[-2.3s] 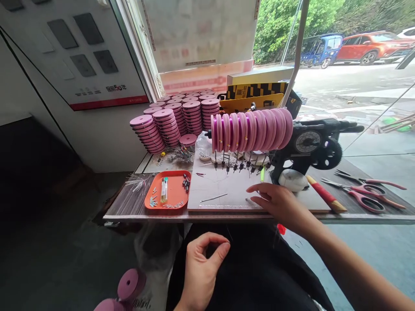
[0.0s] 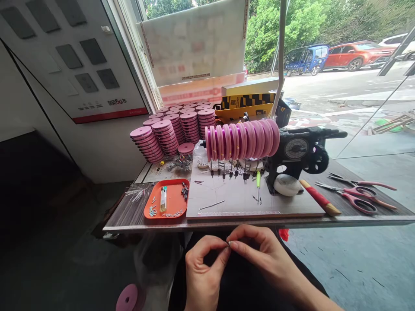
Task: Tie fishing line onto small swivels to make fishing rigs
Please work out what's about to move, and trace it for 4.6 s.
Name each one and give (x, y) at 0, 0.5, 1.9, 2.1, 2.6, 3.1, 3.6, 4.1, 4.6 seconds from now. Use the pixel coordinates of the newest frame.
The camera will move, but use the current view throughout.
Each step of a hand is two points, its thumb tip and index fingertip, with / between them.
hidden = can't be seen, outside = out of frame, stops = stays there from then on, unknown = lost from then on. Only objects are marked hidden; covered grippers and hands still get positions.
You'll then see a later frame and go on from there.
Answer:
thin clear fishing line: (229, 244) (227, 249) (229, 253) (229, 241) (228, 243) (228, 242) (228, 245) (231, 245) (227, 241)
left hand: (230, 247)/(229, 252) (226, 249)/(229, 258) (221, 236)/(221, 238) (230, 242)/(226, 239) (228, 242)/(228, 246) (228, 243)/(228, 247) (226, 248)/(230, 253) (228, 246)/(230, 254) (224, 237)/(224, 243)
right hand: (229, 242)/(229, 249) (229, 247)/(228, 256) (243, 261)/(235, 264) (236, 240)/(233, 244) (230, 241)/(229, 246) (231, 241)/(228, 247) (229, 244)/(228, 252) (235, 237)/(234, 245) (241, 218)/(231, 192)

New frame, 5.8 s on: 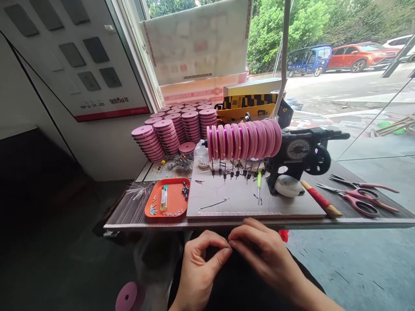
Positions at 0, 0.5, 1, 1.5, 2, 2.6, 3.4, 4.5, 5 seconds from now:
left hand: (232, 248)/(232, 254) (228, 249)/(228, 253) (226, 250)/(228, 254) (226, 249)/(229, 255) stops
right hand: (234, 238)/(231, 246) (234, 245)/(232, 253) (235, 246)/(233, 254) (235, 247)/(233, 254) (235, 247)/(233, 254) (236, 246)/(233, 255) (235, 246)/(232, 255) (234, 250)/(232, 257) (232, 243)/(232, 254)

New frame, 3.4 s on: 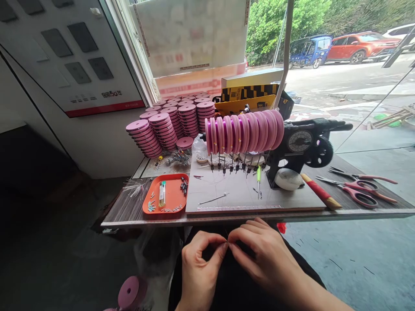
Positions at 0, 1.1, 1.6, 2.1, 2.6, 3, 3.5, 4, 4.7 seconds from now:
left hand: (225, 244)/(227, 247) (222, 243)/(228, 249) (224, 242)/(228, 250) (224, 243)/(229, 251) (223, 242)/(228, 251) (233, 248)/(237, 245) (223, 242)/(225, 245) (225, 241)/(222, 231) (226, 232)/(226, 252)
right hand: (234, 241)/(232, 250) (233, 245)/(231, 252) (232, 238)/(232, 249) (230, 239)/(230, 249) (231, 241)/(233, 252) (233, 246)/(244, 255) (232, 239)/(235, 250) (231, 237)/(232, 247) (238, 235)/(233, 240)

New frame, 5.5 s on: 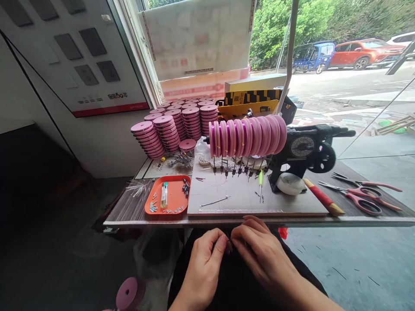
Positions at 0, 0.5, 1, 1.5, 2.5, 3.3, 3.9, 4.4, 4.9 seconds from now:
thin clear fishing line: (230, 240) (230, 241) (225, 238) (225, 247) (223, 243) (222, 245) (223, 238) stops
small metal swivel: hidden hidden hidden hidden hidden hidden (177, 201) (216, 241) (221, 239)
left hand: (227, 233)/(228, 254) (231, 237)/(231, 256) (213, 233)/(222, 249) (219, 240)/(220, 256) (180, 201)/(184, 202) (179, 204)/(182, 208) (179, 199)/(181, 206) (215, 238)/(201, 231) (223, 241)/(208, 235)
right hand: (237, 237)/(237, 251) (235, 238)/(236, 252) (238, 235)/(239, 246) (232, 243)/(229, 242) (227, 240)/(229, 251) (227, 243)/(230, 252) (230, 236)/(232, 247) (232, 236)/(230, 247) (227, 235)/(226, 246)

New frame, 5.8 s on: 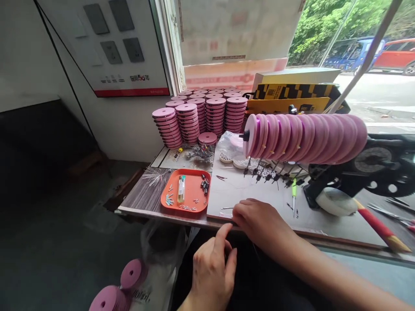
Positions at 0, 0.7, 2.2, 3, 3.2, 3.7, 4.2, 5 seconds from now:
thin clear fishing line: (252, 244) (252, 247) (254, 215) (279, 214) (279, 223) (280, 217) (277, 214) (281, 218)
small metal swivel: (231, 224) (227, 215) (224, 209) hidden hidden hidden hidden hidden
left hand: (229, 250)/(232, 224) (222, 246)/(225, 214) (221, 235)/(223, 213) (234, 240)/(229, 208) (277, 233)/(274, 232) (278, 213)/(275, 215) (274, 208)/(270, 212) (280, 211)/(267, 200)
right hand: (239, 214)/(238, 224) (236, 214)/(238, 222) (288, 217)/(293, 226) (283, 210)/(287, 223) (284, 213)/(288, 226) (282, 213)/(282, 225) (281, 212)/(277, 215) (280, 218)/(284, 226)

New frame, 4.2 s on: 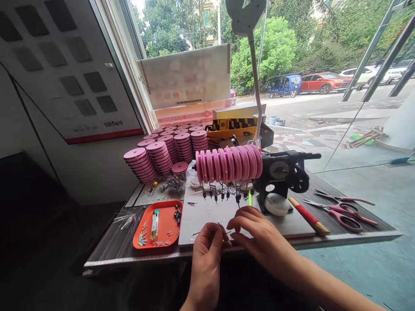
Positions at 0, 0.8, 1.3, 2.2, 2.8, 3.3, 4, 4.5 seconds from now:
thin clear fishing line: (228, 233) (230, 236) (234, 236) (228, 238) (230, 242) (235, 247) (256, 279) (240, 244)
small metal swivel: hidden hidden hidden hidden hidden hidden (251, 261) (233, 246)
left hand: (222, 229)/(223, 233) (227, 231)/(221, 223) (234, 232)/(236, 244) (229, 236)/(231, 237) (235, 244)/(236, 247) (238, 248)/(236, 248) (254, 264)/(248, 262) (235, 245)/(233, 248)
right hand: (232, 231)/(229, 235) (231, 237)/(233, 243) (234, 231)/(236, 241) (229, 236)/(228, 239) (229, 236)/(231, 244) (240, 243)/(240, 248) (271, 283)/(262, 284) (251, 245)/(245, 237)

